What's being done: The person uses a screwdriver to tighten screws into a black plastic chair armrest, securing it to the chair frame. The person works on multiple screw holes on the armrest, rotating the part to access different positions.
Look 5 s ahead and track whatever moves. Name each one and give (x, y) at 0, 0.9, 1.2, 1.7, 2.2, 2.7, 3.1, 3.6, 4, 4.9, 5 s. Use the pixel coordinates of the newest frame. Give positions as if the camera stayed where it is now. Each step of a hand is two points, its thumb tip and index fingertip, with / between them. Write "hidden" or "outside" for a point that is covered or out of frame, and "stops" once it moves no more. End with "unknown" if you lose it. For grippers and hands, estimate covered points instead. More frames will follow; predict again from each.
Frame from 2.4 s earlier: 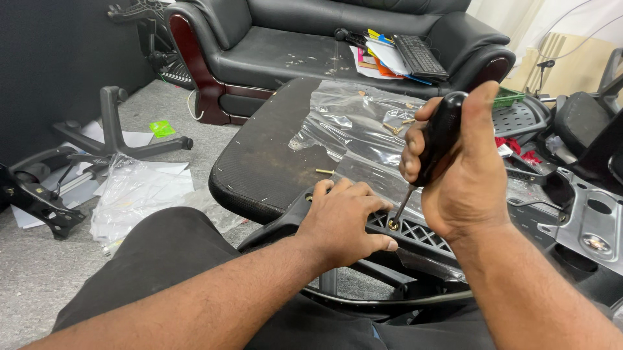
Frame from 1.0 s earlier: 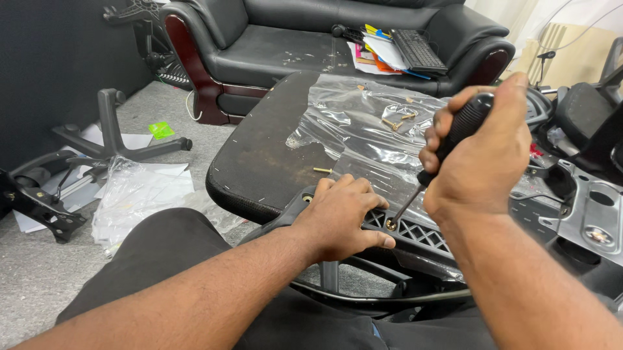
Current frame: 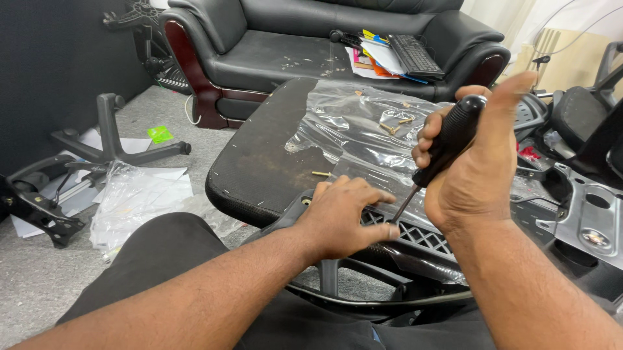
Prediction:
left hand: (396, 235)/(391, 205) (408, 204)/(414, 192) (407, 202)/(417, 196) (406, 205)/(414, 202) (406, 208)/(404, 203) (407, 206)/(411, 202) (406, 204)/(413, 204) (404, 208)/(413, 204) stops
right hand: (511, 82)/(458, 101) (440, 140)/(441, 135) (444, 152)/(439, 142) (420, 172)/(429, 151) (417, 173)/(423, 163) (424, 169)/(426, 160) (418, 168)/(429, 160) (416, 167)/(421, 157) (415, 167)/(425, 154) (416, 167)/(424, 155) (421, 165)/(420, 150)

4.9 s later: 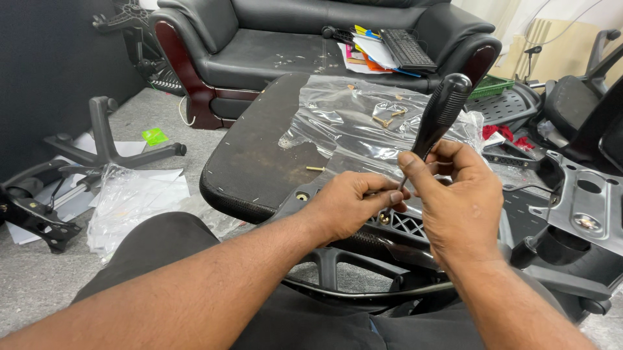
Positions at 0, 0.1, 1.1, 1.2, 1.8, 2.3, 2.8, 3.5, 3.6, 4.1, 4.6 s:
left hand: (399, 196)/(407, 195) (400, 198)/(403, 196) (402, 199)/(401, 197) (403, 201)/(398, 197) (406, 204)/(394, 201) (403, 198)/(405, 203) (403, 200)/(402, 198) (405, 200)/(397, 198) (407, 200)/(398, 198) (403, 194)/(406, 193) (402, 194)/(407, 191)
right hand: (408, 157)/(416, 146) (413, 155)/(413, 141) (411, 158)/(412, 141) (406, 160)/(415, 149) (399, 167)/(401, 154) (403, 161)/(415, 150) (405, 160)/(413, 152) (406, 162)/(412, 140) (406, 162)/(412, 152) (405, 160)/(412, 145) (411, 158)/(411, 143)

